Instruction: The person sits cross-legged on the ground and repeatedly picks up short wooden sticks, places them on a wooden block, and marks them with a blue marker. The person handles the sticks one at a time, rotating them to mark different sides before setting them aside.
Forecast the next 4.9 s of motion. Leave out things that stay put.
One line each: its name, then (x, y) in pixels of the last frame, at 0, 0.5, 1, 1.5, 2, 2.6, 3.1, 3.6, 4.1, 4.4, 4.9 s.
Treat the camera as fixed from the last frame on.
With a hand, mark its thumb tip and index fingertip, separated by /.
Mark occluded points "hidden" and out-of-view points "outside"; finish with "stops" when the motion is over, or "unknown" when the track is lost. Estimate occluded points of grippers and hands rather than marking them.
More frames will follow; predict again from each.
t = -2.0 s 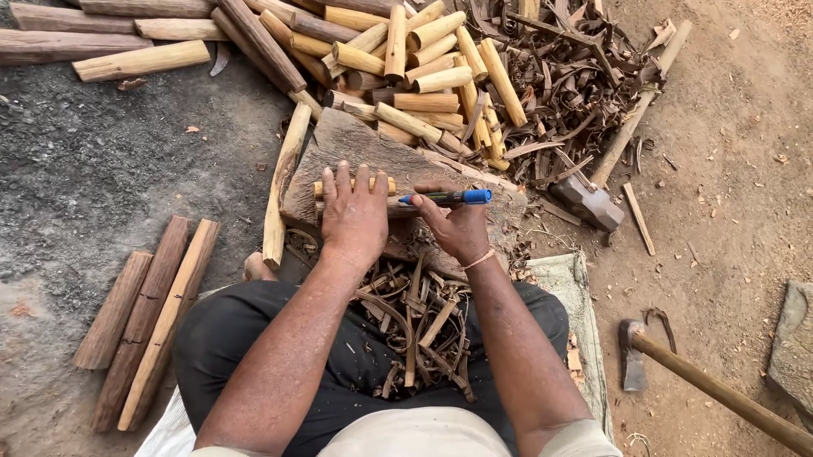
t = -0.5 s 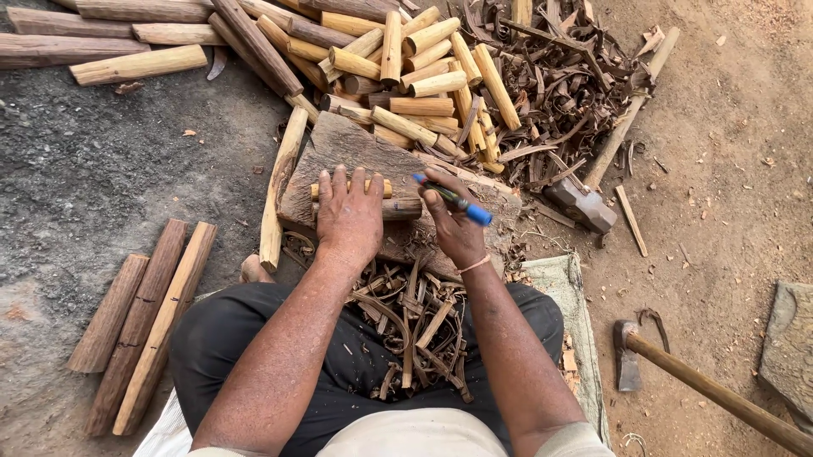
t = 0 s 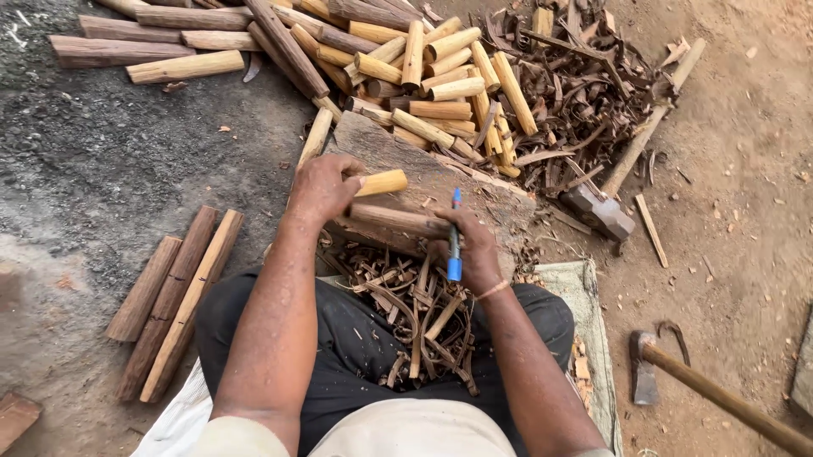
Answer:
blue marker: (455, 236) (513, 320) (488, 330) (349, 329) (442, 264) (530, 269) (520, 288) (525, 283) (525, 282) (493, 286) (457, 294)
short yellow wooden stick: (371, 184) (364, 199) (304, 301) (162, 364) outside (523, 251) (510, 266) (513, 258) (517, 243) (473, 253) (429, 263)
dark brown wooden stick: (399, 221) (468, 262) (443, 269) (256, 289) (47, 276) (96, 322) stops
light tan wooden stick: (413, 53) (413, 53) (413, 53) (413, 53) (413, 53) (413, 53) (419, 48) (423, 87) (429, 144) (412, 249) (375, 283)
pale yellow wooden stick: (457, 89) (457, 89) (457, 89) (457, 89) (457, 89) (457, 89) (457, 89) (473, 80) (445, 151) (430, 246) (400, 278)
left hand: (363, 183)/(360, 170) (367, 207)/(372, 194) (288, 298)/(303, 262) (157, 367)/(167, 296) (47, 258)/outside (412, 157)/(391, 128) (421, 77)/(402, 43) (455, 101)/(454, 80) (442, 154)/(437, 137) (431, 249)/(423, 221) (400, 276)/(393, 233)
right hand: (438, 234)/(440, 213) (483, 320)/(498, 278) (464, 323)/(458, 283) (311, 360)/(315, 289) (410, 258)/(420, 226) (500, 257)/(517, 232) (495, 273)/(505, 265) (500, 268)/(509, 257) (502, 258)/(510, 240) (462, 274)/(466, 247) (414, 290)/(419, 256)

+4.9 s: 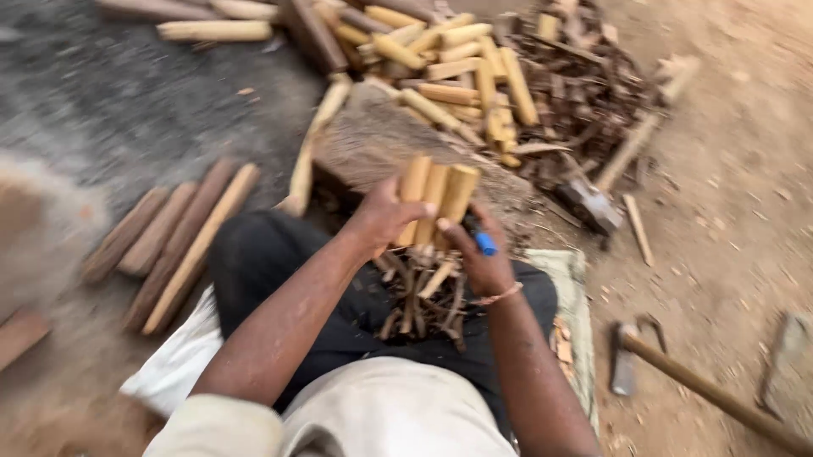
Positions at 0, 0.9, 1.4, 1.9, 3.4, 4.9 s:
blue marker: (478, 234) (547, 246) (527, 243) (529, 240) (505, 220) (485, 196)
short yellow wooden stick: (455, 203) (534, 214) (522, 213) (526, 206) (484, 195) (468, 182)
light tan wooden stick: (412, 198) (241, 190) (145, 185) stops
pale yellow wooden stick: (432, 203) (261, 199) (162, 196) stops
orange-brown wooden stick: (447, 94) (447, 94) (447, 94) (447, 94) (449, 173) (451, 173)
pale wooden stick: (429, 110) (429, 110) (429, 110) hidden (464, 194) (451, 218)
left hand: (430, 207)/(426, 176) (171, 171)/(158, 140) (436, 123)/(453, 99) (463, 123)/(474, 110) (471, 184)/(472, 168) (464, 169)/(457, 157)
right hand: (440, 224)/(446, 200) (523, 221)/(533, 208) (508, 219)/(523, 209) (512, 214)/(528, 205) (469, 210)/(481, 185) (452, 195)/(468, 169)

